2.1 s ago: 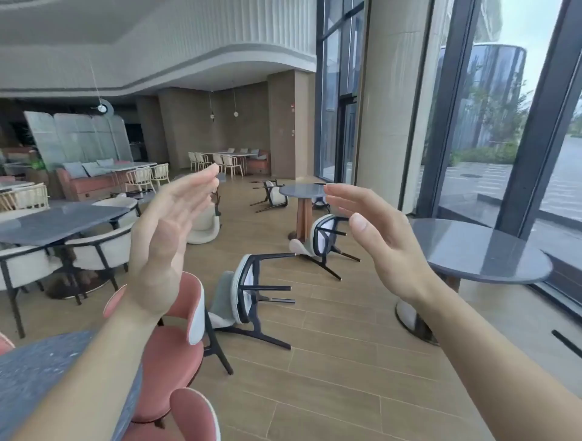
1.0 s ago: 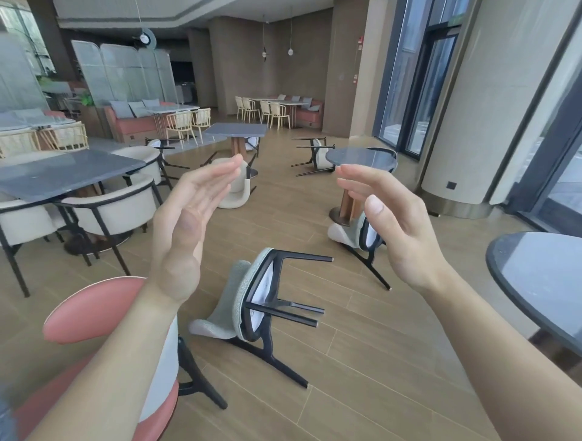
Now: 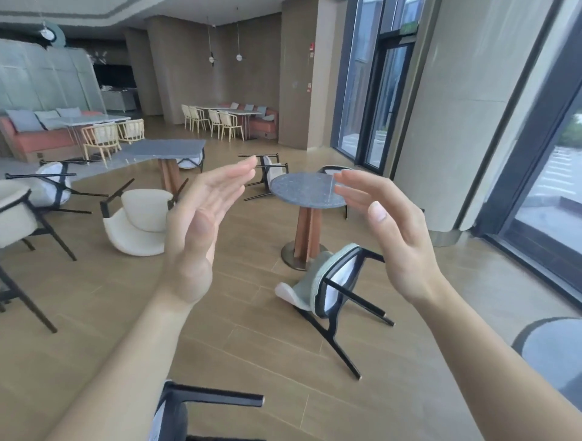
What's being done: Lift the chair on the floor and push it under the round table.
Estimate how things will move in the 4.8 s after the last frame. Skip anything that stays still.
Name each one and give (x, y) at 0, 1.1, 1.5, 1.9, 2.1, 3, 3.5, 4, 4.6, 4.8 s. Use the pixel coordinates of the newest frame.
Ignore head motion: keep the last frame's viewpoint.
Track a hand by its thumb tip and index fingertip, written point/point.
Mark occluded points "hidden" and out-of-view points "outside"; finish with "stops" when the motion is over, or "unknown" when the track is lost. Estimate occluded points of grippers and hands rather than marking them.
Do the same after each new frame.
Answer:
green upholstered chair with black legs: (329, 286) (329, 286) (329, 286) (329, 286) (329, 286) (329, 286) (329, 286) (329, 286) (312, 289) (314, 291)
left hand: (209, 196)/(248, 164) (279, 105)/(286, 104) (288, 107)/(298, 106) (295, 108)/(307, 108) (297, 116)/(310, 118) (310, 205)/(317, 215) (311, 249)/(315, 258) (314, 277)/(316, 285) (306, 281)/(305, 284) (306, 280)/(305, 285)
right hand: (367, 199)/(344, 176) (316, 112)/(316, 110) (320, 115)/(322, 111) (320, 120)/(328, 118) (315, 127)/(325, 127) (314, 215)/(320, 220) (310, 260)/(314, 265) (303, 290)/(306, 291) (295, 290)/(291, 290) (295, 290)/(291, 291)

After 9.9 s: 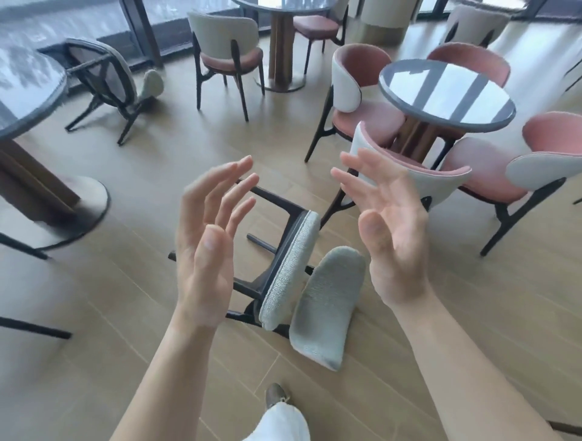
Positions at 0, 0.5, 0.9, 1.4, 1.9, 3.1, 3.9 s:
green upholstered chair with black legs: (296, 277) (296, 277) (296, 277) (296, 277) (296, 277) (288, 298) (189, 218)
left hand: (212, 209)/(229, 159) (345, 86)/(317, 80) (395, 108)/(365, 98) (379, 209)/(358, 207) (341, 296)/(330, 296) (334, 311)/(331, 322) (229, 222)/(231, 234)
right hand: (369, 197)/(357, 155) (411, 88)/(374, 82) (414, 94)/(373, 92) (380, 193)/(352, 192) (344, 281)/(334, 278) (346, 287)/(345, 290) (251, 198)/(258, 198)

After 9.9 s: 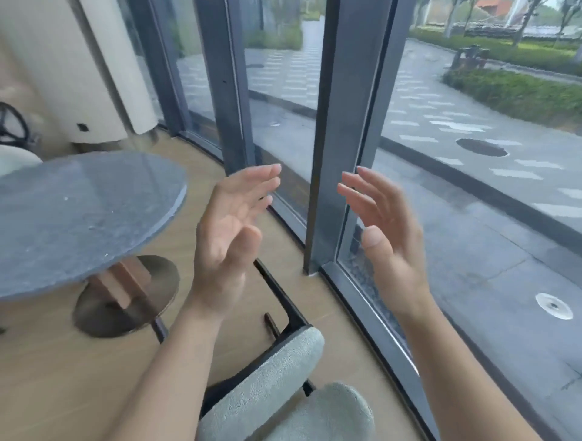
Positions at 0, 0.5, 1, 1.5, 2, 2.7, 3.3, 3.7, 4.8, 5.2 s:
green upholstered chair with black legs: (282, 391) (282, 391) (282, 391) (282, 391) (282, 391) outside (247, 326) (211, 273) (199, 248) (199, 253)
right hand: (359, 215)/(352, 179) (477, 330)/(350, 236) outside/(436, 429) outside/(346, 436) outside outside (289, 347)/(296, 342) (240, 279)/(246, 282) (219, 277)/(214, 258) (228, 273)/(215, 269)

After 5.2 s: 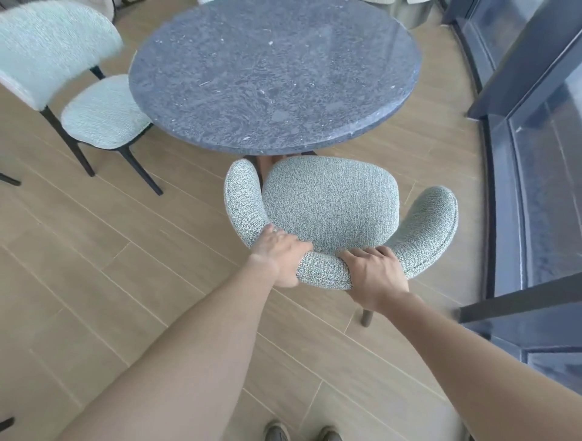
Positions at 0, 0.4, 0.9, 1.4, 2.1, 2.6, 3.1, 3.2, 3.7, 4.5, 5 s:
green upholstered chair with black legs: (335, 218) (305, 260) (288, 269) (281, 241) (248, 213) (258, 233) (278, 245) (281, 246) (315, 246) stops
left hand: (296, 278)/(308, 245) (271, 344)/(281, 302) (252, 360)/(264, 314) (254, 318)/(262, 282) (226, 271)/(242, 236) (237, 299)/(257, 263) (263, 314)/(278, 274) (267, 316)/(281, 276) (70, 147)/(157, 142) unknown
right hand: (348, 280)/(338, 257) (327, 330)/(307, 304) (320, 370)/(299, 340) (311, 295)/(288, 275) (260, 266)/(252, 238) (288, 293)/(273, 269) (306, 305)/(290, 278) (312, 307)/(292, 278) (231, 188)/(243, 161) unknown

